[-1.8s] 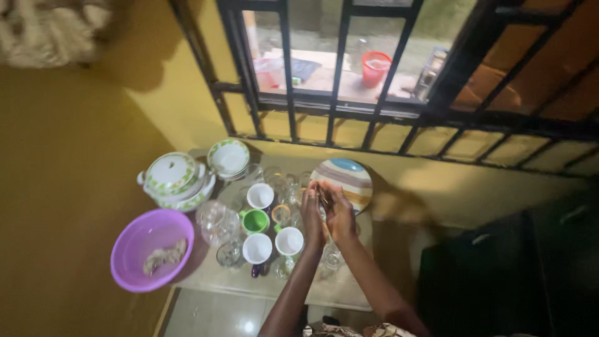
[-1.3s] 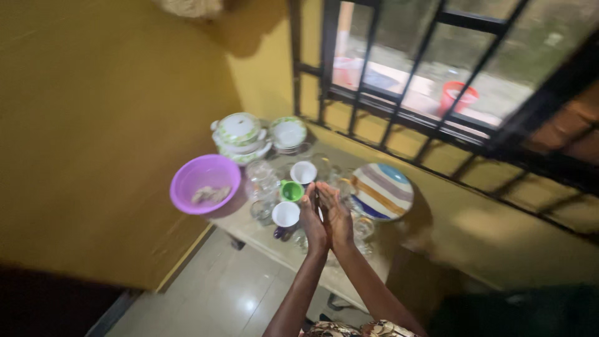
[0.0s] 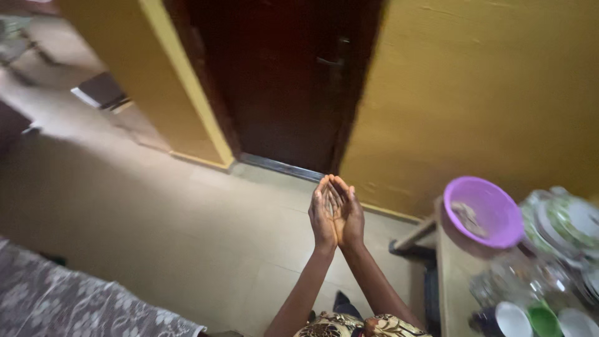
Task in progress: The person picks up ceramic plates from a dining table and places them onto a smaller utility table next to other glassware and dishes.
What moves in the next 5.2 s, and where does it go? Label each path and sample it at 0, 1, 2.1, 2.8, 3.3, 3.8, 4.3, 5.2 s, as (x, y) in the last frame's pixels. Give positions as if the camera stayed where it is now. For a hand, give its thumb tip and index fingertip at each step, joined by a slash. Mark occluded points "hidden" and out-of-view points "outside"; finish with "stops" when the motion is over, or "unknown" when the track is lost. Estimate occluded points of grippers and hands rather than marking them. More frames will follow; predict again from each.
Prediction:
left hand: (316, 194)/(325, 179) (240, 193)/(236, 180) (87, 228)/(84, 218) (34, 222)/(32, 217) (10, 228)/(5, 227) outside outside outside
right hand: (354, 190)/(335, 179) (264, 174)/(245, 175) (109, 198)/(93, 208) (54, 191)/(40, 205) (24, 199)/(11, 216) outside outside outside

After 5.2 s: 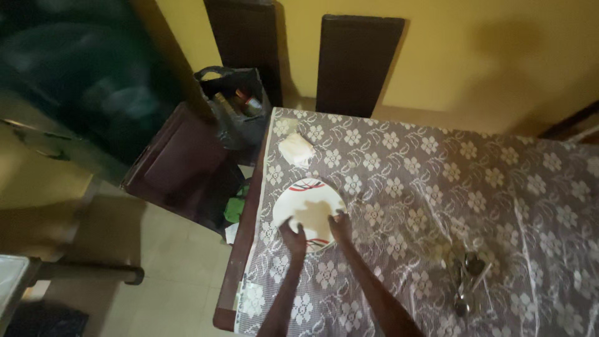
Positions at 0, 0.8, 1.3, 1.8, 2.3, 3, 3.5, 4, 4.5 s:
white plate with red and black stripes: (310, 213) (307, 218) (309, 219) (309, 232) (248, 282) outside outside outside outside
left hand: (302, 219)/(289, 213) (280, 226)/(270, 219) (282, 226)/(274, 218) (273, 255)/(264, 245) outside/(205, 330) outside outside outside outside
right hand: (327, 213)/(335, 206) (335, 206)/(347, 189) (334, 207)/(347, 202) (343, 205)/(331, 206) (274, 249)/(261, 252) outside outside outside outside

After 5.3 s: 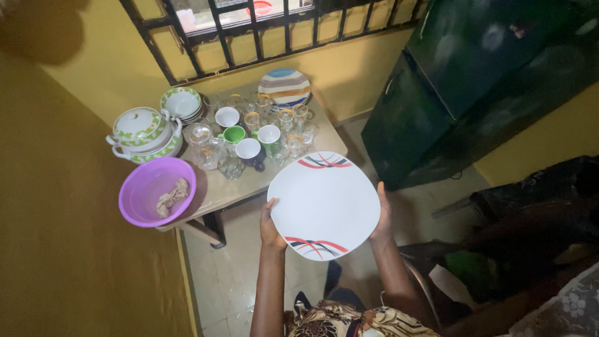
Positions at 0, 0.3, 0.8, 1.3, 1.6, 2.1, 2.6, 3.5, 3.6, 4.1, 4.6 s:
white plate with red and black stripes: (324, 206) (327, 190) (343, 168) (347, 171) (336, 164) (306, 139) (307, 107) (300, 93) (298, 93) (294, 102) (293, 103)
left hand: (272, 200)/(286, 191) (281, 179)/(295, 172) (306, 149)/(318, 142) (314, 145)/(326, 141) (300, 137)/(312, 134) (264, 113)/(277, 110) (272, 82)/(273, 88) (276, 73)/(276, 74) (276, 73)/(275, 74) (273, 72)/(270, 72) (271, 76)/(268, 77)
right hand: (384, 186)/(354, 183) (387, 165)/(360, 162) (404, 135)/(379, 134) (394, 137)/(376, 142) (373, 133)/(362, 139) (336, 104)/(328, 109) (331, 69)/(325, 75) (315, 36)/(315, 40) (314, 38)/(315, 43) (312, 64)/(316, 67) (311, 66)/(315, 69)

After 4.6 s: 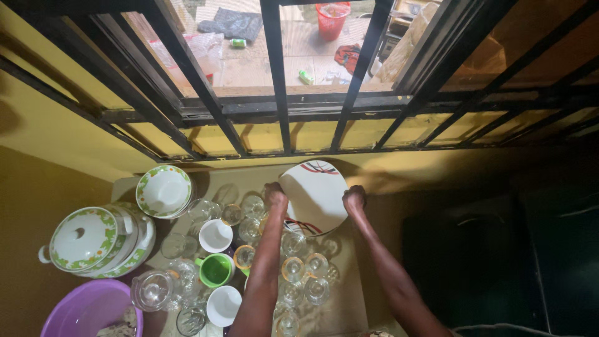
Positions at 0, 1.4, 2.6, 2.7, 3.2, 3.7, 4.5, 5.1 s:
left hand: (281, 187)/(277, 186) (244, 255)/(253, 241) outside outside unknown
right hand: (342, 187)/(349, 190) (272, 246)/(260, 240) outside outside unknown

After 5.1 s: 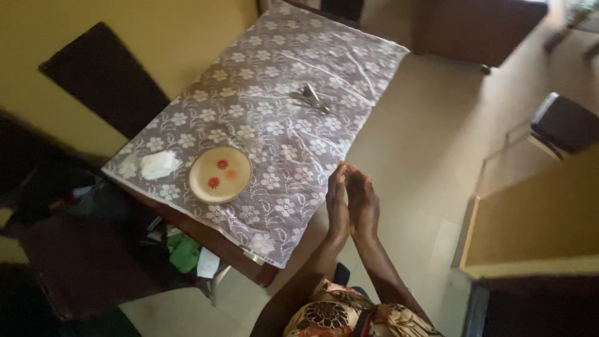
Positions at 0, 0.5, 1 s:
left hand: (339, 178)/(343, 165) (310, 161)/(309, 150) (269, 136)/(268, 130)
right hand: (370, 179)/(349, 168) (333, 149)/(315, 148) (288, 127)/(272, 130)

